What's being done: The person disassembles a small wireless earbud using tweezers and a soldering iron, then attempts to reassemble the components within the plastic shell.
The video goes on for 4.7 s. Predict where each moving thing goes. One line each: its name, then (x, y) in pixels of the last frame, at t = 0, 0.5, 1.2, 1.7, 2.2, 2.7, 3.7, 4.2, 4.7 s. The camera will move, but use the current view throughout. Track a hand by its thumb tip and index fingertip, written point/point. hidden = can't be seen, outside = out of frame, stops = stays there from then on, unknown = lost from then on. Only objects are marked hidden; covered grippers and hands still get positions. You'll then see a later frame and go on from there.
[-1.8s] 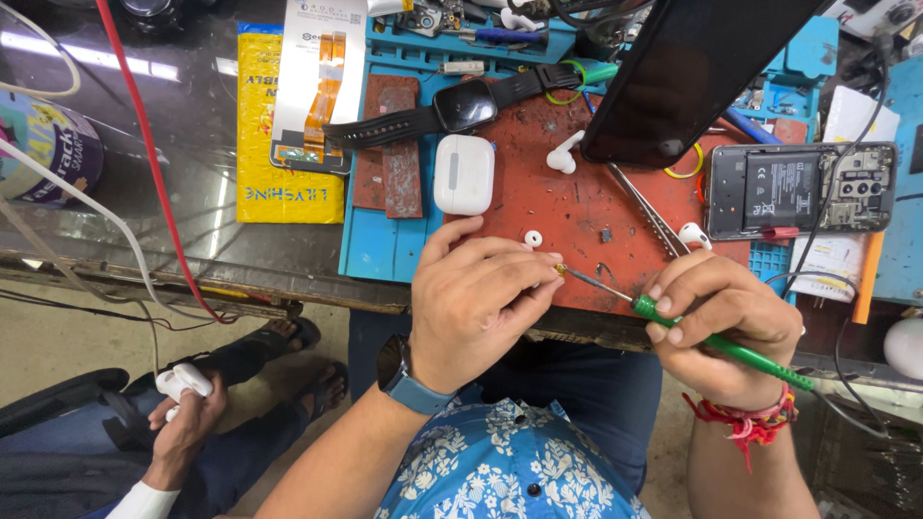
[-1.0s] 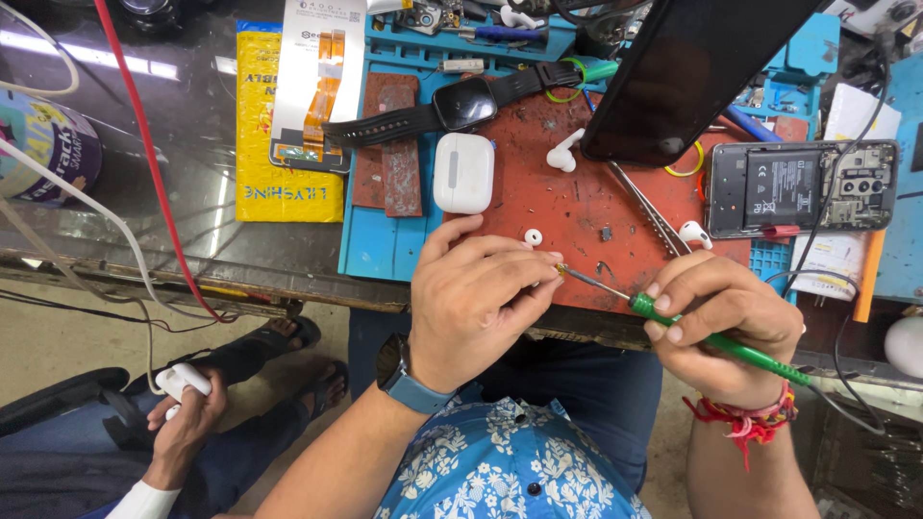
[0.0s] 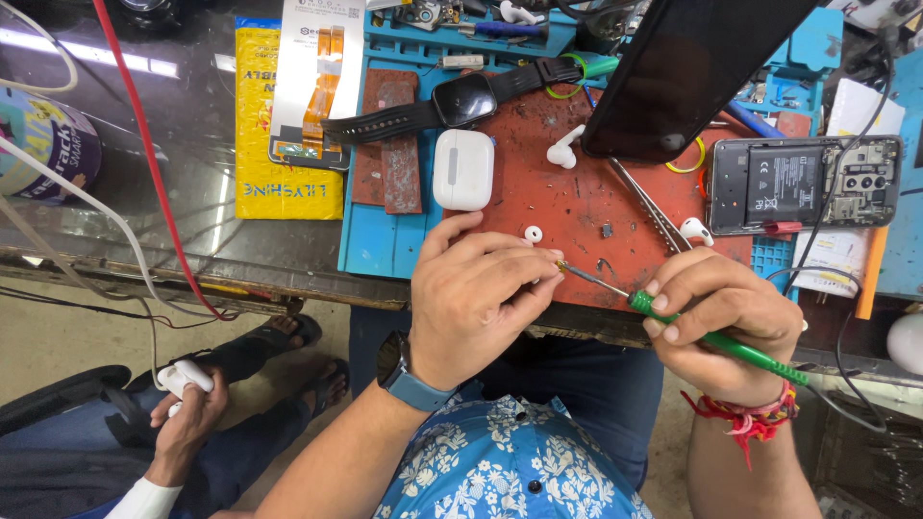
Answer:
green soldering iron: (692, 327) (691, 326) (689, 325) (694, 321) (674, 280) (616, 259) (378, 171) (571, 191) hidden
tiny yellow earbud battery: (560, 264) (558, 259) (557, 259) (558, 257) (559, 257) (567, 264) (460, 203) (407, 173) (407, 173)
left hand: (553, 276)/(546, 273) (553, 271)/(549, 265) (553, 269)/(548, 264) (551, 266)/(546, 264) (552, 267)/(550, 260) (553, 273)/(550, 265) (542, 294)/(540, 272) (547, 282)/(546, 258) (543, 284)/(540, 254)
right hand: (645, 325)/(675, 335) (645, 322)/(676, 331) (642, 320)/(672, 333) (650, 316)/(681, 324) (611, 294)/(640, 284) (573, 284)/(583, 271) (426, 225)/(357, 205) (562, 231)/(541, 212) outside

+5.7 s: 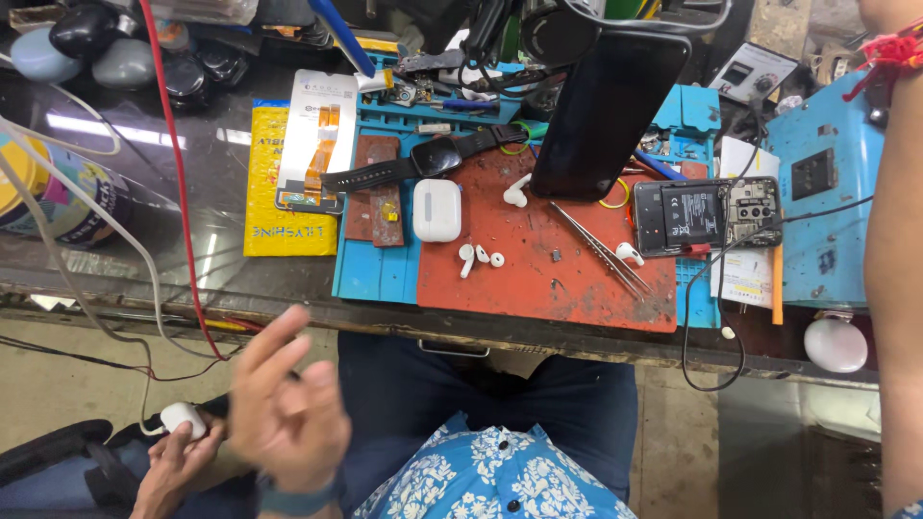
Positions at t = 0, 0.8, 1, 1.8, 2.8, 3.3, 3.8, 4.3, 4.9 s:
white earbud: hidden hidden hidden hidden hidden (434, 400) (541, 392) (546, 369) (557, 389)
left hand: (322, 357)/(298, 339) (232, 409)/(208, 388) (240, 396)/(229, 381) (181, 410)/(146, 396) (184, 451)/(177, 400) (417, 378)/(420, 349) (539, 350)/(566, 334) (546, 383)/(553, 350) (546, 387)/(559, 371)

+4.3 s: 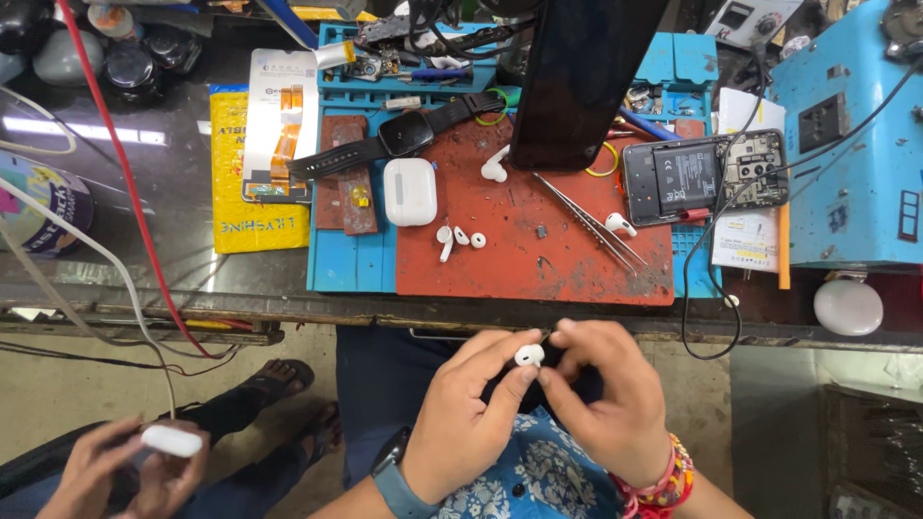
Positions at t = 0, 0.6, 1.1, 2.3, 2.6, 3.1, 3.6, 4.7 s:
white earbud: (529, 356) (542, 374) (533, 325) (528, 285) (521, 285) (510, 284) (508, 281) (513, 272)
white silicone ear tip: hidden (555, 370) (665, 265) stops
orange craft knife: (783, 244) (783, 244) (783, 244) (793, 248) (837, 273) (711, 343) (589, 309) (578, 295)
left hand: (529, 371)/(536, 335) (530, 375)/(544, 356) (541, 358)/(539, 306) (533, 297)/(520, 282) (515, 293)/(513, 274) (515, 298)/(505, 266) (512, 294)/(501, 269) (500, 294)/(507, 259)
right hand: (548, 369)/(553, 338) (568, 375)/(561, 370) (665, 272)/(674, 259) (777, 279)/(801, 271) (815, 314)/(862, 292) (720, 369)/(704, 310) (588, 323)/(576, 283) (561, 298)/(557, 273)

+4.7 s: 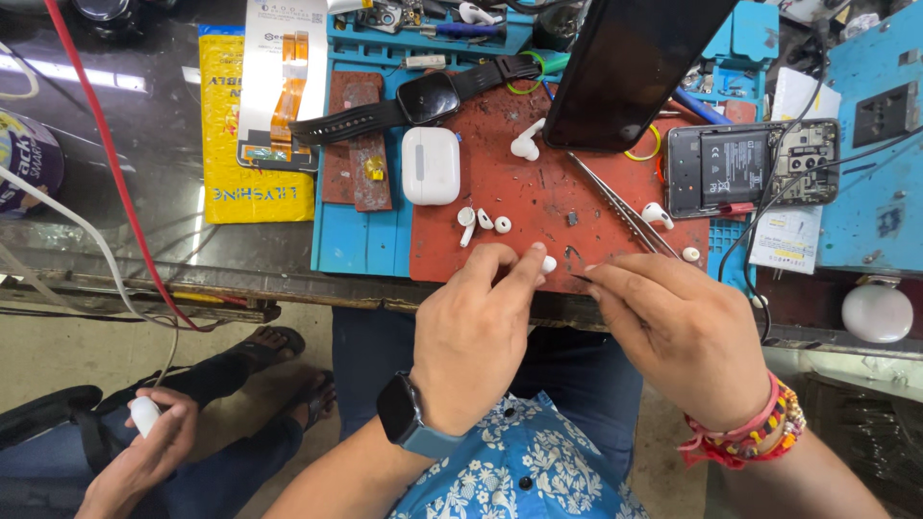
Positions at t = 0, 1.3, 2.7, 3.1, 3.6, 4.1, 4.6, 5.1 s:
opened white earbud with loose cap: (472, 222) (360, 237) stops
white earbud: (547, 265) hidden (544, 269) (535, 270) (529, 263) stops
white earbud: (656, 215) (656, 215) (656, 215) (656, 215) (656, 215) (656, 215) (656, 215) (692, 209)
orange craft knife: (627, 300) (433, 223) (602, 297) (596, 294) (586, 290) (580, 290) (605, 280) (755, 228)
left hand: (530, 288)/(541, 251) (528, 327)/(530, 305) (555, 287)/(538, 265) (537, 291)/(533, 266) (531, 277)/(521, 256) stops
right hand: (596, 296)/(594, 270) (376, 252)/(378, 221) (584, 306)/(571, 273) (581, 310)/(573, 279) (564, 296)/(556, 267) (563, 291)/(553, 263) (583, 268)/(586, 240) (695, 222)/(707, 197)

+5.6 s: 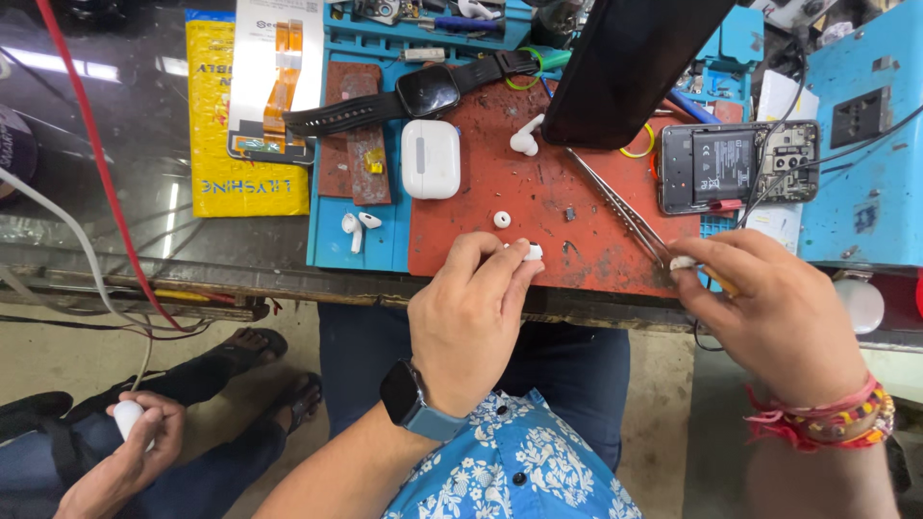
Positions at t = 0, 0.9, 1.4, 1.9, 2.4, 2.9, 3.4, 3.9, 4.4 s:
orange craft knife: (724, 280) (364, 430) (325, 423) (424, 442) (597, 273) hidden hidden hidden hidden
right hand: (683, 276)/(678, 246) outside outside/(187, 504) outside (588, 286)/(578, 252) (574, 279)/(566, 253) (572, 279)/(561, 253) (568, 285)/(553, 255) (564, 289)/(553, 257)

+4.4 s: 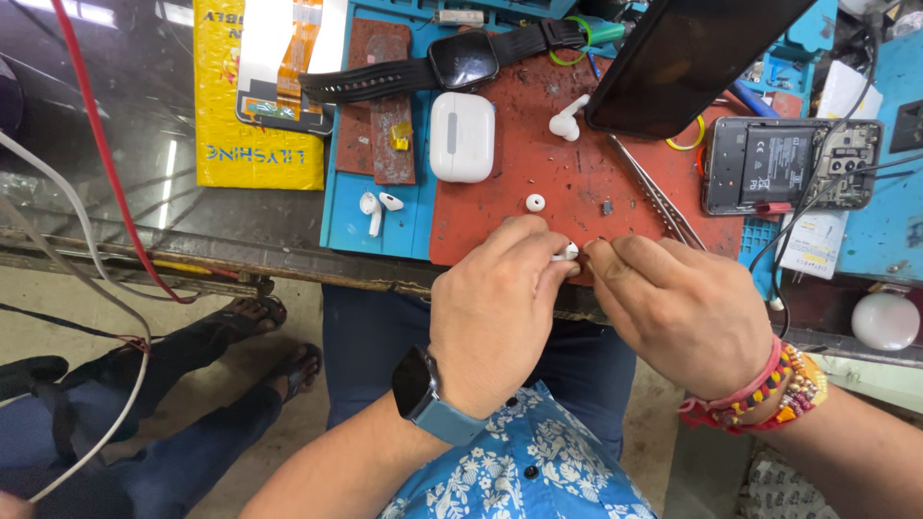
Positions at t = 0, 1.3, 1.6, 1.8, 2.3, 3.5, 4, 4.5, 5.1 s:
white earbud: (567, 252) (550, 268) (546, 265) (547, 263) (545, 263) (543, 264) (546, 264) (551, 273) (589, 317)
orange craft knife: hidden (608, 307) (605, 306) (604, 314) (605, 317) (583, 310) (600, 305) (651, 285) (733, 225)
left hand: (569, 265)/(564, 245) (552, 284)/(544, 255) (549, 282)/(537, 253) (546, 283)/(537, 258) (544, 283)/(535, 255) (545, 284)/(538, 264) (545, 284)/(540, 261) (547, 287)/(545, 263) (579, 328)/(588, 301)
right hand: (601, 285)/(594, 251) (574, 289)/(579, 265) (572, 288)/(576, 264) (571, 294)/(575, 268) (569, 293)/(572, 267) (562, 286)/(565, 265) (568, 289)/(568, 267) (612, 278)/(614, 253) (600, 336)/(603, 302)

